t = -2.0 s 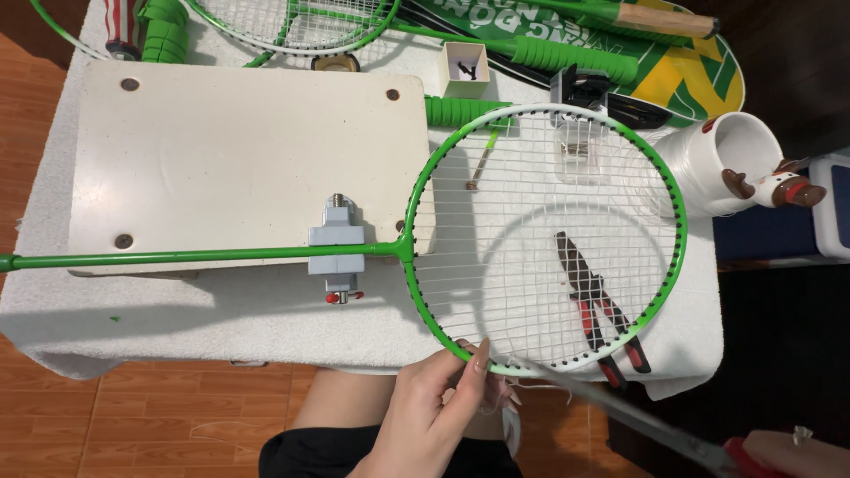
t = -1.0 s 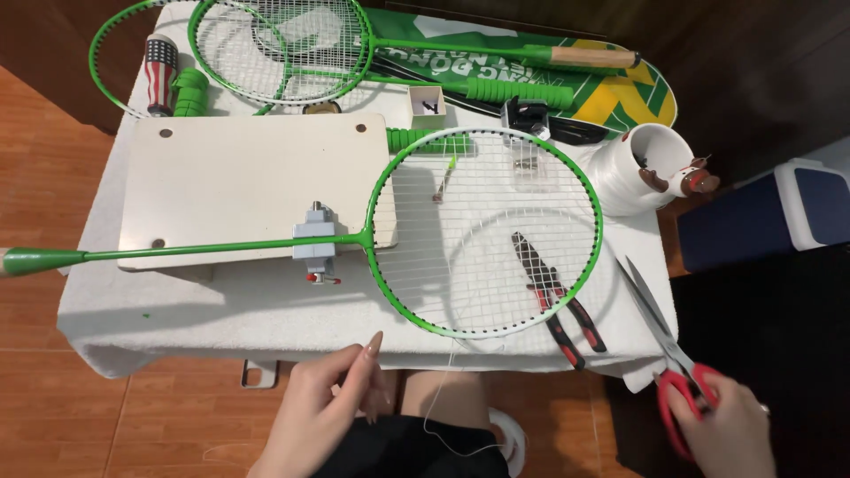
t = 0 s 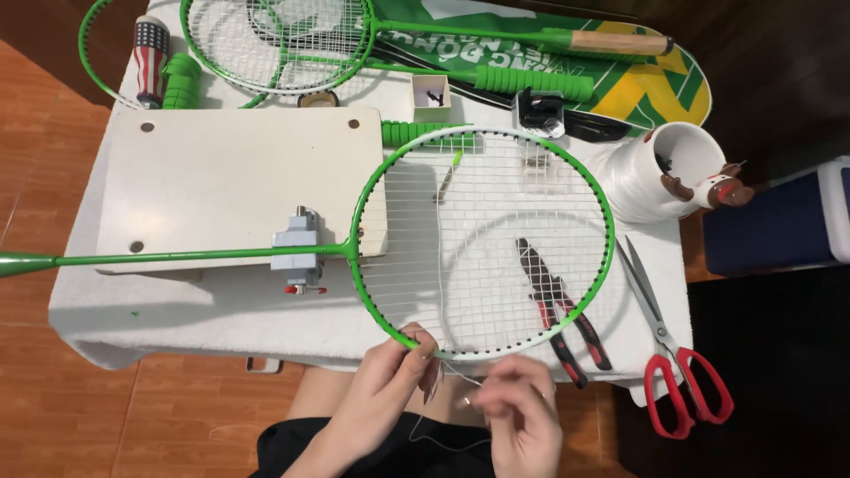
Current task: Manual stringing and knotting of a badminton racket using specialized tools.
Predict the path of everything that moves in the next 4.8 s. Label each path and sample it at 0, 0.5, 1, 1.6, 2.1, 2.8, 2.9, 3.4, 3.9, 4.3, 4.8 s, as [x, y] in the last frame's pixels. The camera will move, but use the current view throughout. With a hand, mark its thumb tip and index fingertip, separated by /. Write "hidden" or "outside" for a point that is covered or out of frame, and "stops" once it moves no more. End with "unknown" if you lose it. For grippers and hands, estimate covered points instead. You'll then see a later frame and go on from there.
white racket string: [449, 372] [453, 375] [466, 375] [485, 380] [486, 378] [480, 370] [480, 371] [481, 360] [472, 366] [464, 383] [468, 370]
left hand: [426, 347]/[430, 368] [419, 336]/[428, 361] [413, 381]/[404, 367] [452, 383]/[473, 368] [458, 387]/[471, 377] [466, 384]/[468, 371] [470, 383]/[468, 370] [468, 375]/[465, 360] [452, 381]/[451, 371] [449, 397]/[448, 388] [452, 385]/[447, 372]
right hand: [482, 395]/[478, 389] [506, 392]/[497, 409] [525, 382]/[521, 395] [519, 400]/[530, 370] [497, 371]/[498, 378] [506, 367]/[507, 367] [503, 362]/[513, 363] [507, 349]/[505, 348] [495, 359]/[494, 358] [490, 369]/[489, 380] [494, 355]/[498, 356]

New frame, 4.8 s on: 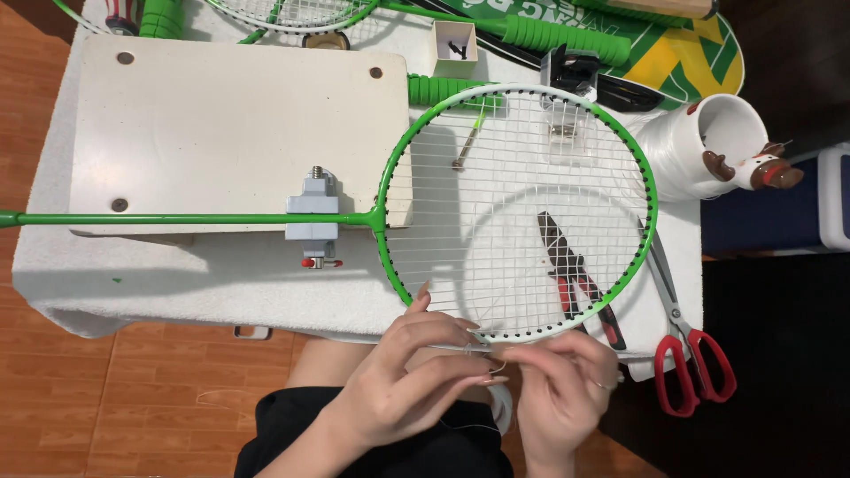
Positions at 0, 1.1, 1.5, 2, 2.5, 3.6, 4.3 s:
white racket string: [491, 361] [507, 362] [511, 357] [501, 363] [507, 372] [497, 361] [503, 362]
left hand: [481, 381]/[480, 369] [496, 411]/[486, 360] [418, 348]/[421, 345] [423, 329]/[438, 352] [502, 362]/[505, 349] [497, 364]/[498, 354] [495, 360]/[500, 351]
right hand: [517, 345]/[525, 347] [533, 359]/[531, 350] [549, 384]/[536, 383] [534, 375]/[529, 395] [518, 410]/[520, 411] [530, 378]/[525, 370] [509, 376]/[525, 357]

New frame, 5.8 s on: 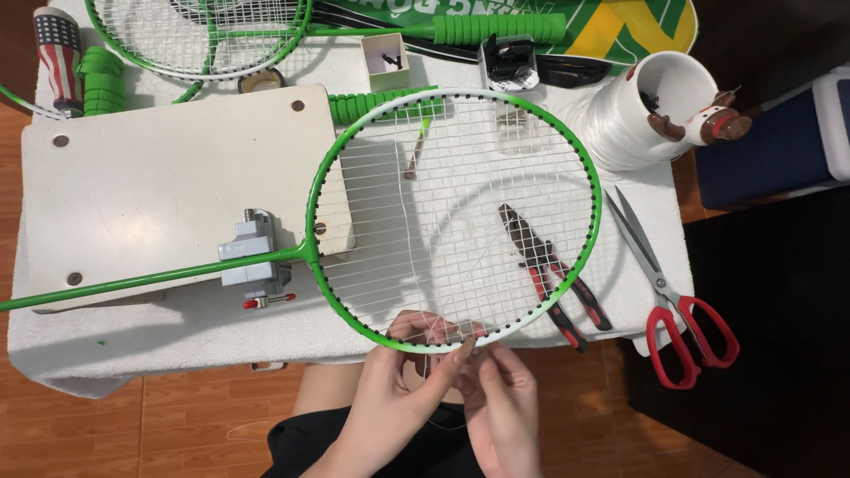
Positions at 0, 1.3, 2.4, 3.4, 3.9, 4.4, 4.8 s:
white racket string: [462, 348] [472, 353] [478, 361] [505, 351] [510, 342] stops
left hand: [460, 357]/[450, 330] [461, 350]/[445, 333] [453, 358]/[463, 355] [441, 376]/[437, 342] [477, 376]/[501, 346] [486, 362]/[504, 333] [491, 356]/[498, 335]
right hand: [484, 359]/[474, 337] [487, 355]/[532, 339] [495, 357]/[511, 371] [531, 348]/[543, 355] [525, 349]/[509, 331] [524, 348]/[533, 326] [511, 356]/[519, 352]

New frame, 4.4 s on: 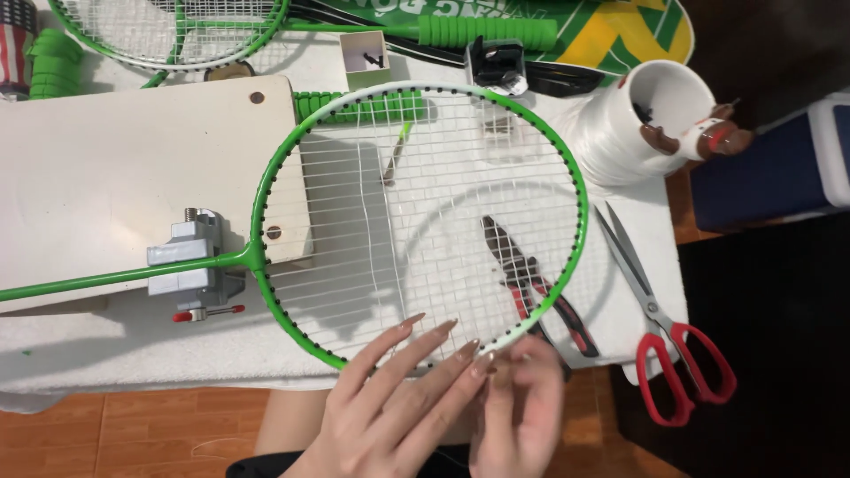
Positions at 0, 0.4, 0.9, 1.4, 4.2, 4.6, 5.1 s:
red-handled scissors: [651, 308] [651, 308] [651, 308] [651, 308] [500, 425] stops
white racket string: [489, 361] [487, 362] [490, 357] [490, 353] [470, 383] [470, 386] [469, 396]
left hand: [451, 394]/[472, 359] [462, 385]/[470, 360] [470, 370]/[479, 347] [468, 376]/[480, 356] [434, 410]/[454, 390] [432, 413]/[450, 392] [427, 415]/[438, 377]
right hand: [502, 375]/[514, 349] [491, 382]/[499, 378] [503, 380]/[522, 370] [495, 382]/[525, 343] [513, 426]/[521, 406] [522, 427]/[520, 405] [512, 417]/[511, 388]

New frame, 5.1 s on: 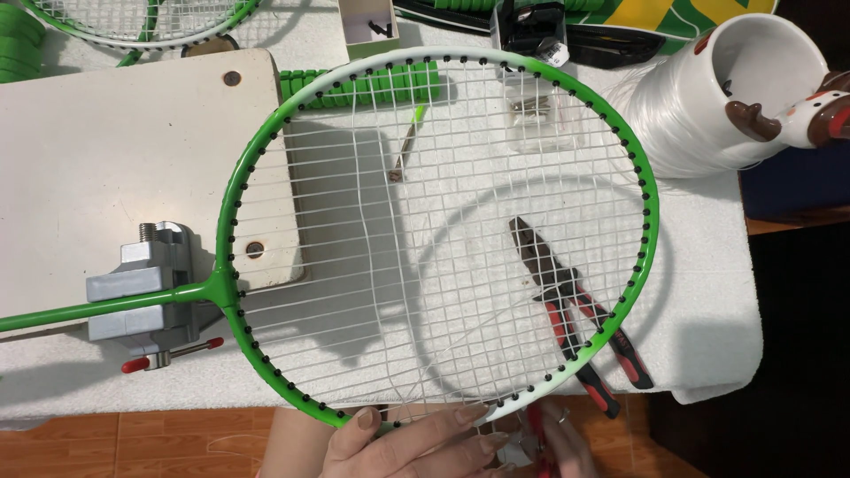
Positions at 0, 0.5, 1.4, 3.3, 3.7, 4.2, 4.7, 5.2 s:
red-handled scissors: [523, 449] [531, 443] [716, 382] [640, 300] stops
white racket string: [494, 426] [481, 447] [495, 437] [487, 418] [503, 411] [502, 409] [497, 394] [521, 419]
left hand: [446, 448]/[458, 402] [401, 448]/[463, 438] outside/[513, 470] outside [433, 449]/[496, 454] [485, 448]/[489, 429] [471, 445]/[454, 431] [490, 446]/[481, 440]
right hand: [540, 439]/[539, 406] [542, 420]/[554, 387] [695, 429]/[742, 415] [494, 429]/[495, 430] [508, 431]/[515, 426] [564, 450]/[564, 427] [530, 416]/[546, 387] [538, 434]/[565, 417]

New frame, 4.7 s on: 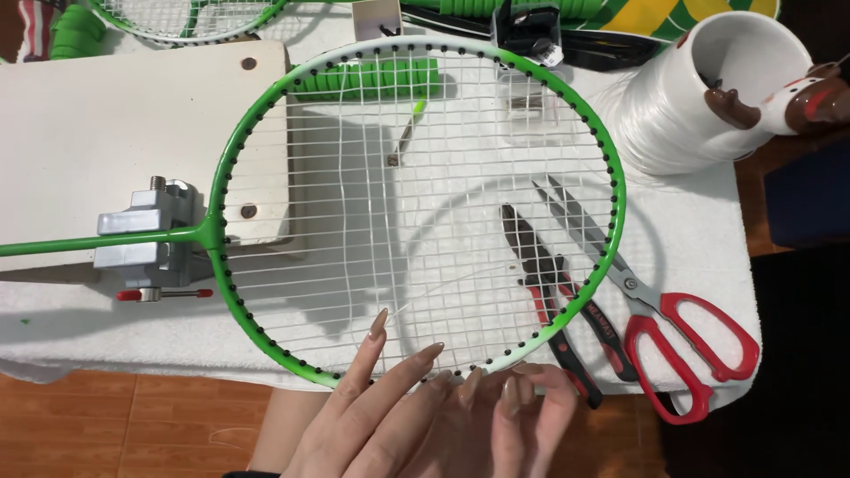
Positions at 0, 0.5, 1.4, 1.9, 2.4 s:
red-handled scissors: [631, 284] [631, 284] [631, 284] [631, 284] [648, 295]
white racket string: [486, 378] [509, 405] [464, 379] stops
left hand: [448, 410]/[427, 387] [464, 408]/[453, 396] [453, 417]/[466, 395] [441, 422]/[412, 364] [444, 446]/[421, 421]
right hand: [517, 401]/[537, 376] [521, 414]/[551, 400] [572, 440]/[588, 411] [715, 368]/[734, 331] [689, 401]/[717, 349]

